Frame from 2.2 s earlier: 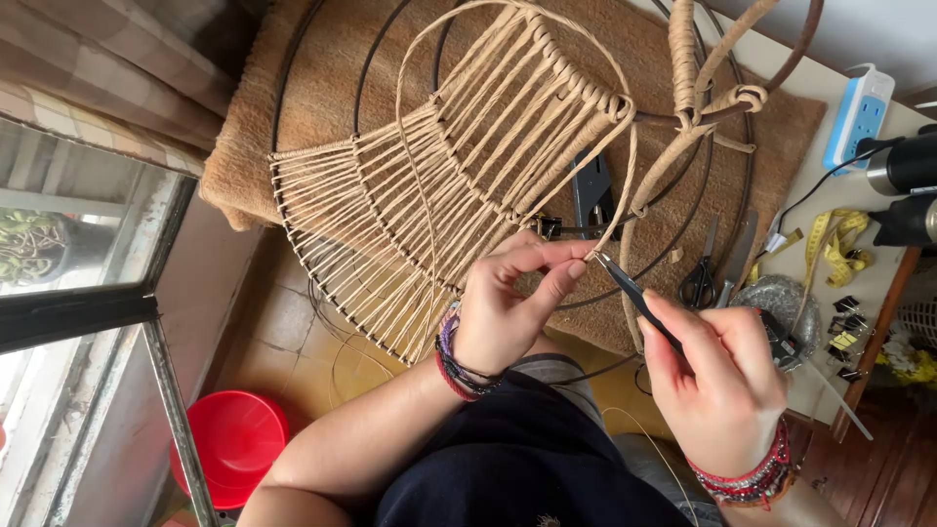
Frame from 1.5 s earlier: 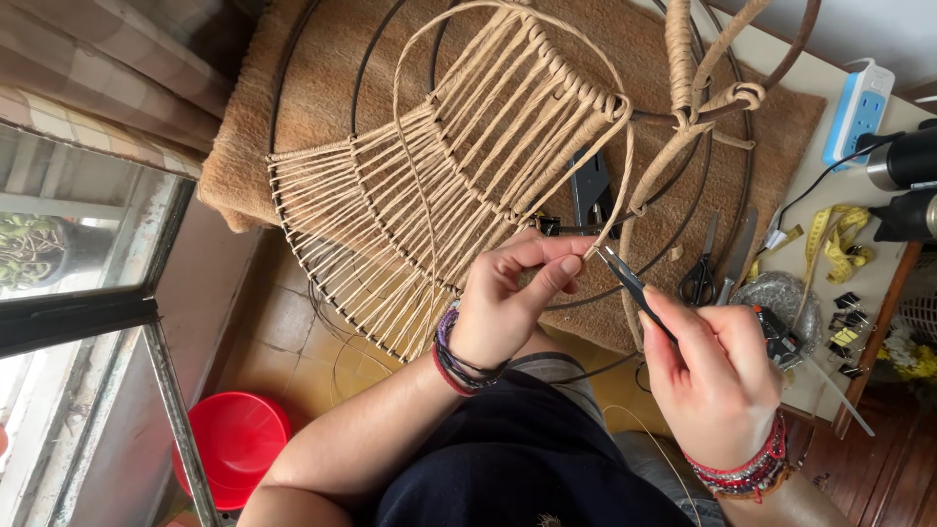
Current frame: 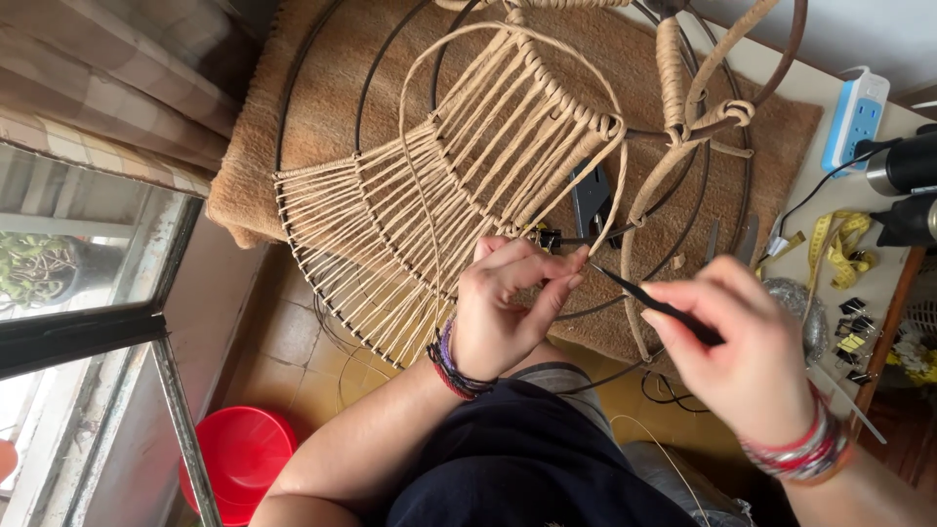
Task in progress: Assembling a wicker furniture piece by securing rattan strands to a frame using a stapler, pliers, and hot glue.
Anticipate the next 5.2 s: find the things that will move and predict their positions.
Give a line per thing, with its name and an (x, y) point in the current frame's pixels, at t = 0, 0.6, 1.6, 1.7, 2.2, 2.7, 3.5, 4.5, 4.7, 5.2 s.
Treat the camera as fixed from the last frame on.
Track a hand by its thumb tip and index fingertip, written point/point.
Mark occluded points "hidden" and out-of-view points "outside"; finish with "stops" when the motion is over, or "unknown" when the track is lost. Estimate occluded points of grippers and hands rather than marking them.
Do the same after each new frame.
black tweezers: (653, 303) (624, 282) (619, 285) (644, 310) (641, 300) (640, 297) (634, 298) (622, 281) (624, 234) (627, 180)
long tan rattan strand: (624, 143) (623, 144) (622, 145) (621, 144) (619, 144) (620, 143) (616, 145) (611, 146) (610, 150) (592, 149)
right hand: (649, 314)/(654, 293) (661, 313)/(647, 295) (643, 321)/(642, 296) (639, 316)/(640, 299) (642, 321)/(639, 298) (643, 320)/(633, 292) (635, 316)/(637, 289) (645, 319)/(641, 291) (711, 301)/(722, 282) (629, 209)/(641, 189)

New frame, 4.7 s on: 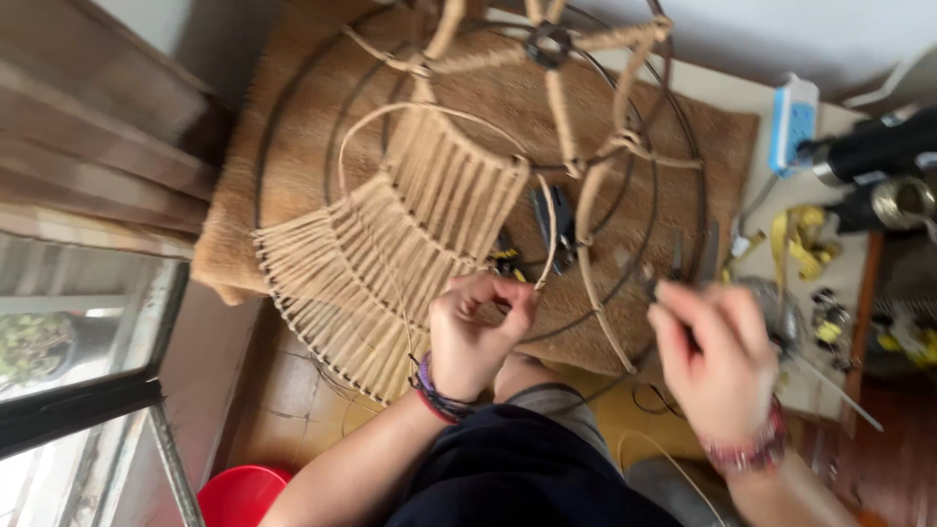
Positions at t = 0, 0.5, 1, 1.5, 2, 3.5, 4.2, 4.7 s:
black tweezers: (581, 253) (592, 202) hidden hidden hidden hidden hidden hidden
gray plier stapler: (553, 222) (553, 222) (560, 220) (661, 293) (504, 317) (484, 302) (552, 312) (549, 325)
long tan rattan strand: (542, 181) (528, 182) (541, 191) (535, 182) (535, 166) (533, 145) (539, 162) (546, 171)
left hand: (536, 291)/(529, 308) (540, 304)/(541, 302) (538, 318)/(540, 314) (496, 305)/(501, 309) (489, 304)/(497, 306) (483, 294)/(488, 298) (514, 299)/(516, 286) (525, 305)/(513, 305)
right hand: (658, 308)/(664, 288) (597, 229)/(607, 209) (557, 232)/(571, 236) (677, 342)/(660, 333) (553, 321)/(564, 289) (546, 316)/(557, 280) (573, 328)/(583, 302) (565, 340)/(566, 315)

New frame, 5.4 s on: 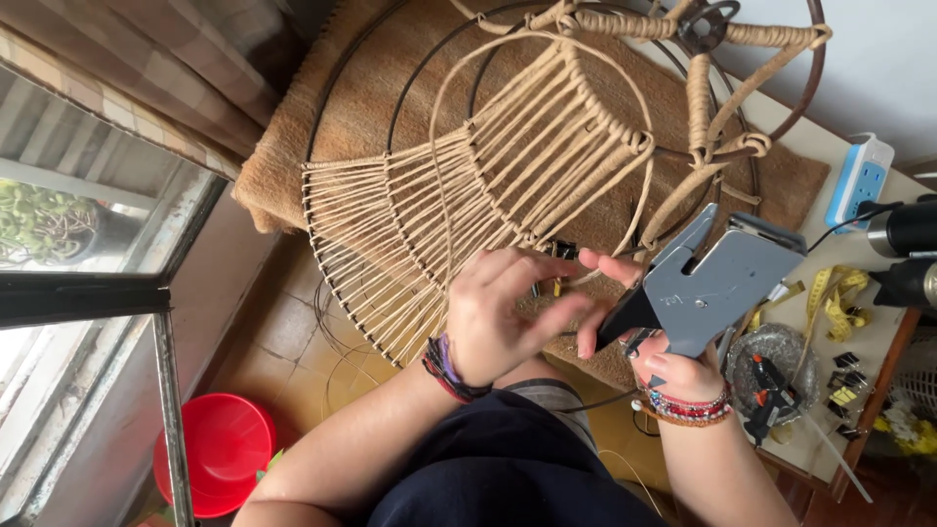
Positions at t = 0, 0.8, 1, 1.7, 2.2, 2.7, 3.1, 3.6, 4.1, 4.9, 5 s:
gray plier stapler: (703, 290) (714, 289) (718, 290) (669, 310) (621, 289) (607, 280) (607, 277) (612, 281) (661, 304) (704, 288) (700, 273)
long tan rattan strand: (650, 149) (650, 144) (651, 143) (651, 148) (653, 140) (652, 135) (652, 134) (650, 134) (650, 144) (648, 186) (651, 183)
left hand: (584, 289)/(573, 267) (581, 265)/(578, 263) (593, 277)/(592, 270) (584, 285)/(585, 287) (575, 274)/(573, 283) (570, 274)/(568, 279) (573, 274)/(569, 282) (572, 273)/(569, 284) (600, 285)/(611, 259) (631, 311)/(636, 292) (628, 305)/(635, 287)
right hand: (639, 362)/(606, 259) (652, 353)/(613, 256) (648, 357)/(608, 256) (639, 323)/(647, 271) (608, 306)/(621, 272) (606, 313)/(626, 268) (610, 308)/(624, 268) (610, 306)/(624, 259) (637, 322)/(652, 292) (632, 308)/(671, 305) (628, 291)/(684, 288)

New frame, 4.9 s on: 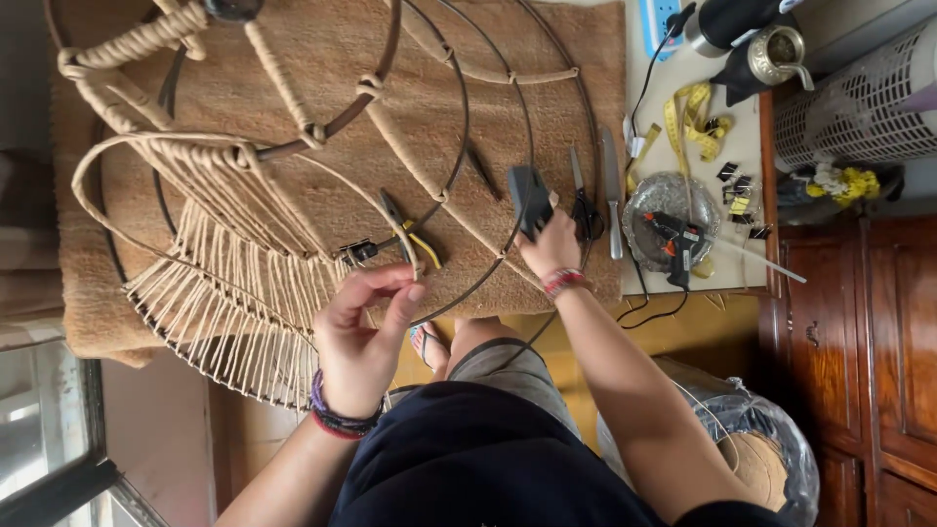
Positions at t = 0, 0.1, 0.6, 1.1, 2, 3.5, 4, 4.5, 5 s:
yellow and black pliers: (406, 231) (406, 231) (406, 231) (469, 331) (427, 289) (444, 266) (456, 280) (541, 346) (611, 319)
long tan rattan strand: (337, 176) (329, 174) (315, 184) (308, 198) (289, 176) (292, 171) (274, 182) stops
left hand: (420, 290)/(414, 270) (408, 290)/(404, 269) (387, 314)/(380, 299) (368, 324)/(364, 316) (361, 310)/(356, 305) (354, 292)/(355, 289) (347, 313)/(293, 289) (498, 342)/(502, 336) (577, 287)/(584, 278)
right hand: (514, 239)/(549, 216) (503, 226)/(550, 194) (434, 303)/(430, 257) (501, 341)/(497, 324) (486, 285)/(440, 261) (499, 270)/(458, 237) (507, 287)/(452, 240) (586, 362)/(535, 305) (639, 351)/(592, 301)

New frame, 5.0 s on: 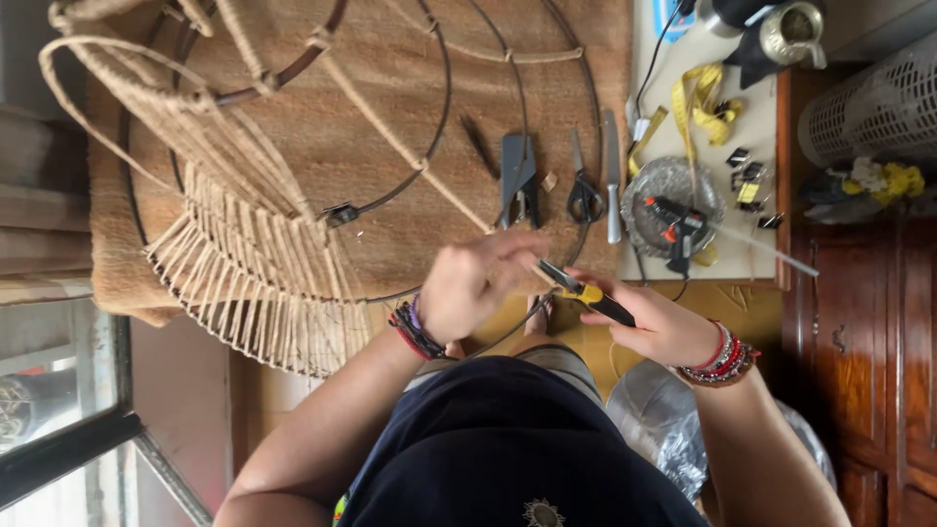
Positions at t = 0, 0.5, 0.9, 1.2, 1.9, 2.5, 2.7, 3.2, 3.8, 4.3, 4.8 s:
yellow and black pliers: (586, 293) (622, 244) (582, 176) (562, 157) stops
black and orange hot glue gun: (678, 225) (678, 225) (678, 225) (678, 225) (688, 222) (805, 226) (812, 202) (887, 247) (851, 301) (832, 294) (831, 284)
small tan paper strip: (549, 181) (549, 181) (562, 189) (572, 196) (652, 231) (684, 249) (719, 269) (698, 290) (712, 306) (703, 300) (705, 293)
left hand: (539, 252)/(548, 245) (586, 201)/(585, 213) (553, 196)/(547, 181) (570, 215)/(561, 210) (648, 216)/(653, 227) (672, 234)/(668, 251) (713, 251)/(700, 277) (690, 276)/(678, 308) (704, 296)/(701, 321) (696, 289)/(694, 310) (700, 280)/(697, 307)
right hand: (614, 328)/(569, 275) (649, 278)/(626, 230) (582, 203)/(580, 192) (578, 186)/(574, 170) (667, 247)/(696, 235) (746, 260)/(752, 260) (711, 257)/(735, 243) (873, 287)/(796, 258) (835, 333)/(817, 344) (804, 315)/(819, 346) (803, 305)/(813, 323)

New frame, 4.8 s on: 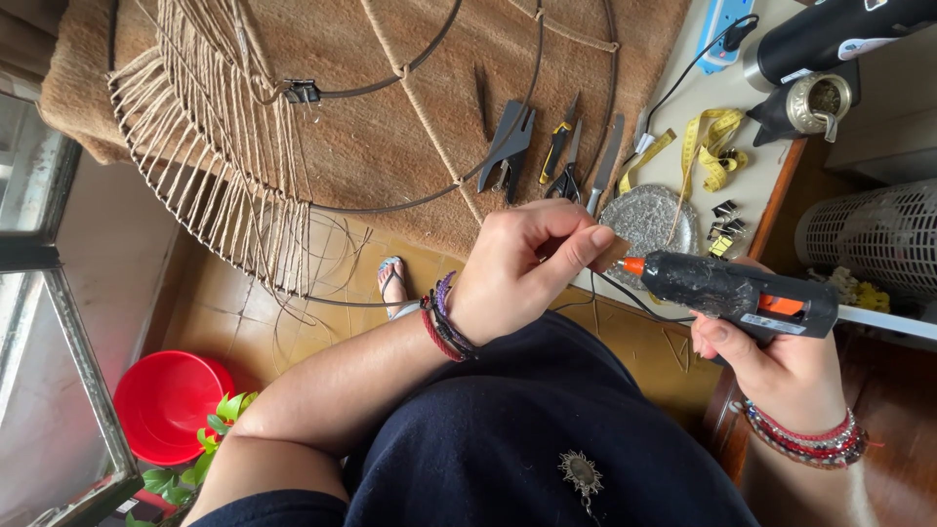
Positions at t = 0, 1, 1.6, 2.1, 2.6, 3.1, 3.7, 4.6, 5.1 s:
black and orange hot glue gun: (736, 296) (680, 221) (641, 232) (603, 220) stops
small tan paper strip: (609, 253) (606, 217) (481, 186) (181, 59) (224, 40) (255, 55) (270, 65) hidden hidden
long tan rattan strand: hidden hidden hidden outside outside outside outside outside (310, 4)
left hand: (606, 232)/(599, 271) (600, 200)/(597, 221) (466, 186)/(474, 200) (169, 48)/(198, 75) (211, 38)/(226, 46) (222, 47)/(242, 55) (232, 54)/(256, 48) (252, 130)/(250, 119) (293, 206)/(277, 97)
right hand: (706, 315)/(710, 341) (666, 222)/(658, 242) (617, 255)/(638, 251) (276, 107)/(263, 69) (253, 84)/(254, 133) (268, 81)/(265, 135) (285, 91)/(279, 135) (277, 75)/(253, 52) (329, 246)/(324, 251)

